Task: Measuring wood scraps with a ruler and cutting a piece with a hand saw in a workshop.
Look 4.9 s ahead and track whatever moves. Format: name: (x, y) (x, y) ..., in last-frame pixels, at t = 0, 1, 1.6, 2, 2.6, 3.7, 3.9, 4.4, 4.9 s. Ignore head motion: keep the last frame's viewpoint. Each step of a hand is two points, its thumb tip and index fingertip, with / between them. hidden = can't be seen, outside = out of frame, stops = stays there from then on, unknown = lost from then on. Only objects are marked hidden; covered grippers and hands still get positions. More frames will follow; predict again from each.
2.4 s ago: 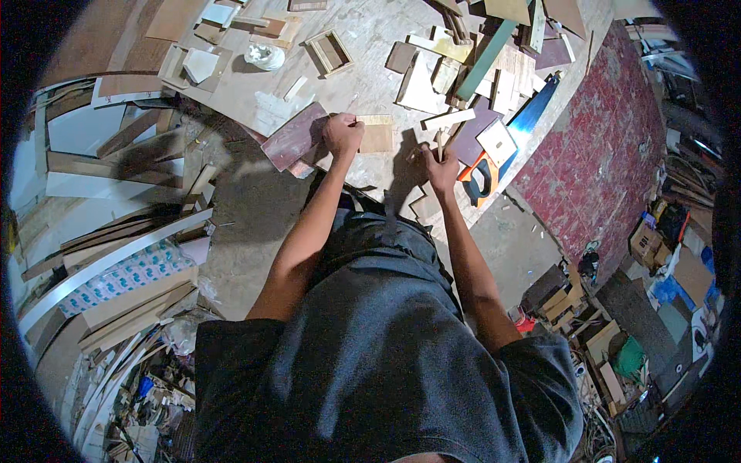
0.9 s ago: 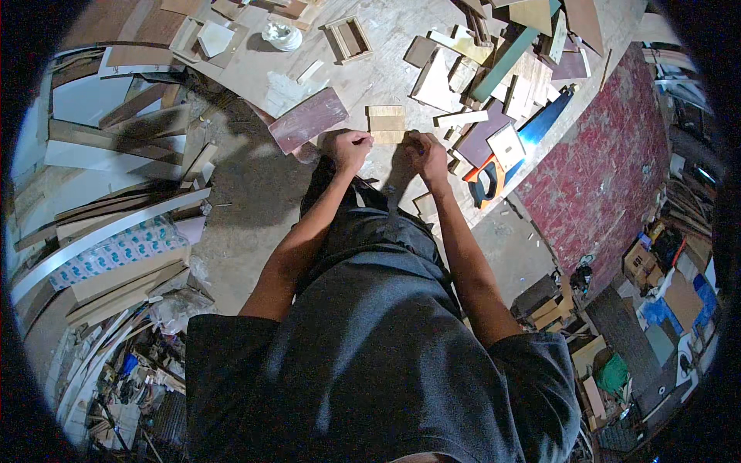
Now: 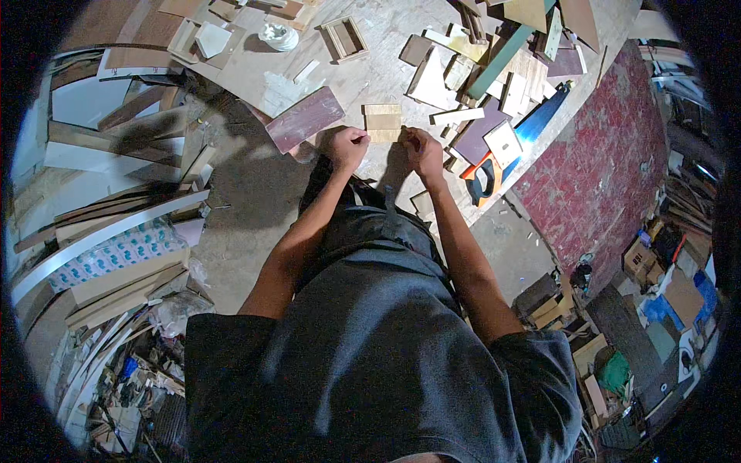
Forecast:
long pale wooden strip: (456, 116) (456, 116) (456, 116) (456, 116) (456, 116) (438, 123) (436, 124) (420, 128) (424, 128)
right hand: (406, 142)/(407, 132) (408, 143)/(409, 131) (408, 144)/(409, 130) (408, 139)/(407, 128) (410, 140)/(407, 127) (446, 107)/(444, 104) (443, 109)/(432, 109) (435, 114)/(425, 112) (445, 126)/(441, 125)

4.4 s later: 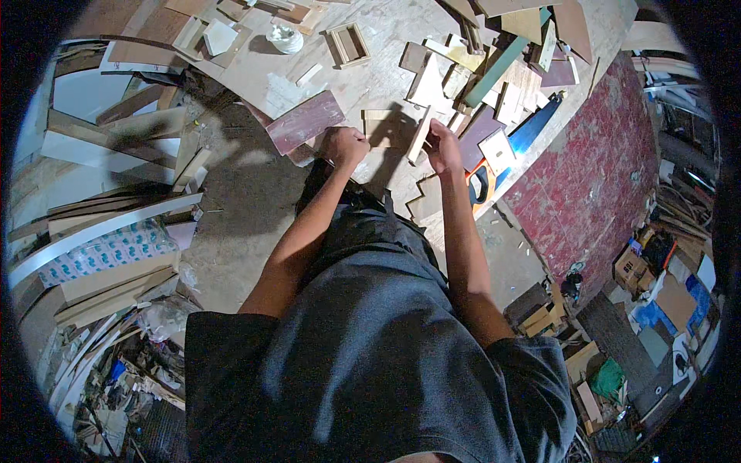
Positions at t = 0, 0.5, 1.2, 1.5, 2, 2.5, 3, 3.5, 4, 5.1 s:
short thin wooden slat: (383, 140) (386, 141) (387, 140) (386, 139) (384, 141) (394, 203) (415, 291) (376, 262) (383, 277) (419, 272)
long pale wooden strip: (420, 134) (423, 135) (448, 124) stops
hand saw with orange handle: (514, 152) (514, 152) (514, 152) (514, 152) (514, 152) (514, 152) (514, 152) (514, 152) (512, 154) (528, 139)
left hand: (364, 141)/(363, 139) (366, 139)/(367, 138) (366, 139)/(365, 138) (364, 136)/(363, 137) (366, 142)/(364, 141) (395, 204)/(396, 194) (409, 291)/(414, 290) (378, 254)/(375, 252) (387, 271)/(383, 269) (419, 268)/(418, 266)
right hand: (435, 121)/(425, 119) (443, 134)/(439, 134) (404, 142)/(409, 136) (404, 135)/(409, 134) (404, 136)/(408, 135) (424, 204)/(428, 201) (421, 285)/(431, 286) (483, 253)/(475, 246) (461, 199)/(476, 189) (495, 153)/(496, 149)

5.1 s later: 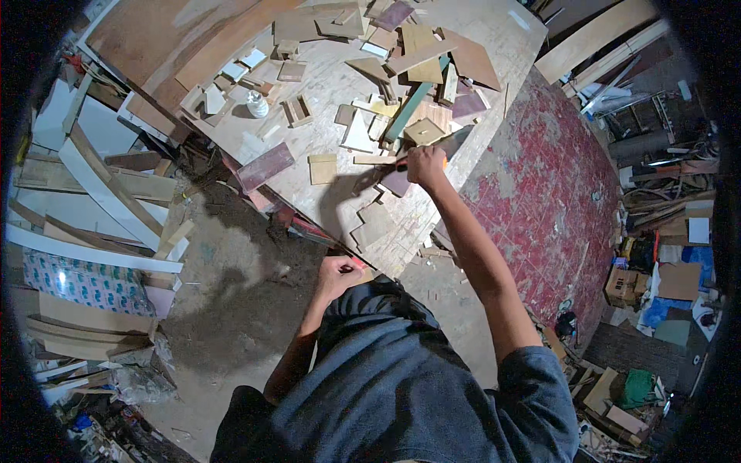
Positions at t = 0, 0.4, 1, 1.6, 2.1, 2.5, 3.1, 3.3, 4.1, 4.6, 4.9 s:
short thin wooden slat: (364, 275) (364, 272) (418, 224) (421, 224) (419, 225) (417, 224) (418, 225) hidden hidden hidden hidden
hand saw with orange handle: (442, 149) (460, 157) (473, 258) (459, 254) (455, 253) (456, 246) (457, 241) (458, 242) (463, 234) stops
left hand: (362, 271)/(361, 270) (367, 262)/(365, 261) (419, 239)/(416, 237) (422, 242)/(421, 241) (423, 242)/(422, 240) (420, 241)/(422, 240) (418, 241)/(422, 238) (422, 239)/(430, 234) (428, 223)/(433, 214) stops
right hand: (414, 164)/(415, 162) (459, 181)/(461, 170) (457, 282)/(457, 292) (439, 277)/(437, 286) (439, 276)/(433, 282) (439, 268)/(435, 276) (440, 261)/(439, 271) (441, 262)/(439, 272) (447, 258)/(446, 267) (442, 253)/(444, 266) (444, 261)/(452, 271)

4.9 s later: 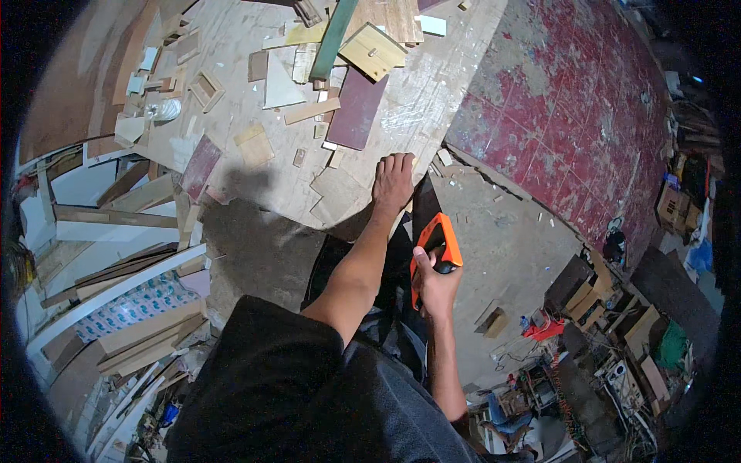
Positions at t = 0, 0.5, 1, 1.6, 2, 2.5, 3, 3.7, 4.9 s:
right hand: (420, 249)/(432, 263) (420, 245)/(432, 258) (424, 248)/(435, 262) (405, 246)/(413, 260) (410, 240)/(417, 254) (413, 235)/(423, 248) (411, 245)/(422, 257) (409, 232)/(415, 245) (408, 234)/(417, 247)

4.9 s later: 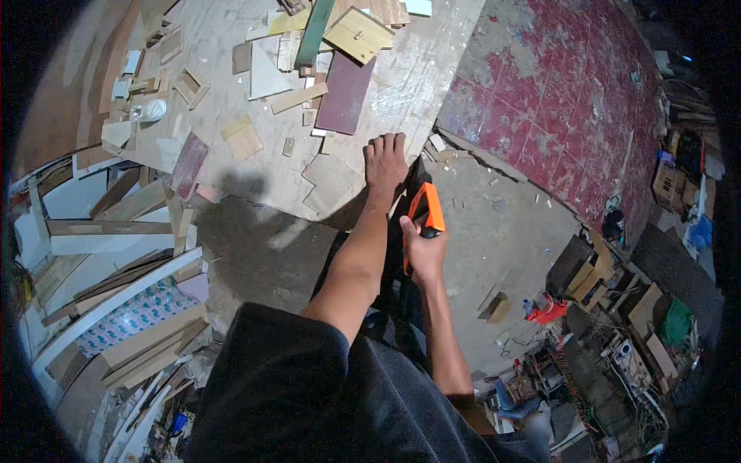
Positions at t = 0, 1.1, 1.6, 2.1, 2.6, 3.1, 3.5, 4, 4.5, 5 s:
hand saw with orange handle: (420, 193) (420, 193) (422, 191) (421, 195) (425, 212) (416, 199) (430, 197) (421, 199) (421, 196) (414, 199)
right hand: (405, 217)/(415, 230) (407, 221)/(415, 234) (408, 217)/(419, 232) (407, 226)/(414, 242) (410, 241)/(419, 257) (398, 229)/(411, 245) (421, 227)/(433, 239) (408, 228)/(421, 240) (407, 223)/(421, 236) (403, 228)/(413, 238)

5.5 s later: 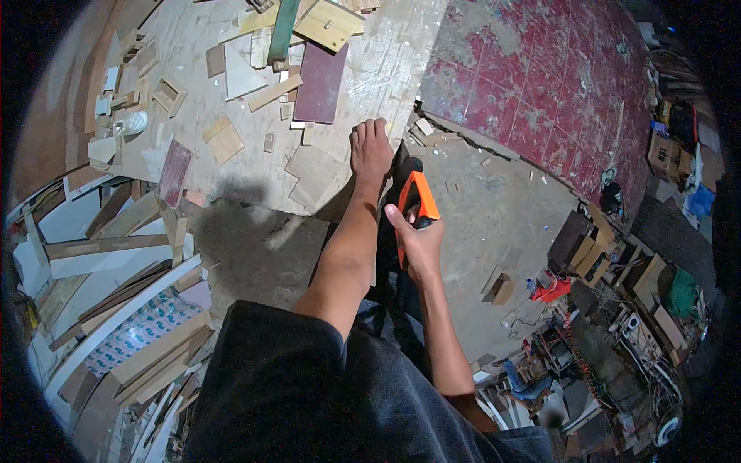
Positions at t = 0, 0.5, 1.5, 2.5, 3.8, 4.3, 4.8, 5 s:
hand saw with orange handle: (409, 183) (410, 178) (409, 166) (400, 167) (412, 169) (404, 169) (404, 192) (407, 213)
right hand: (392, 206)/(406, 220) (397, 202)/(410, 214) (398, 181)/(400, 178) (390, 179)/(392, 182) (399, 181)/(398, 182) (391, 181)/(393, 180) (395, 195)/(395, 195) (402, 209)/(401, 210)

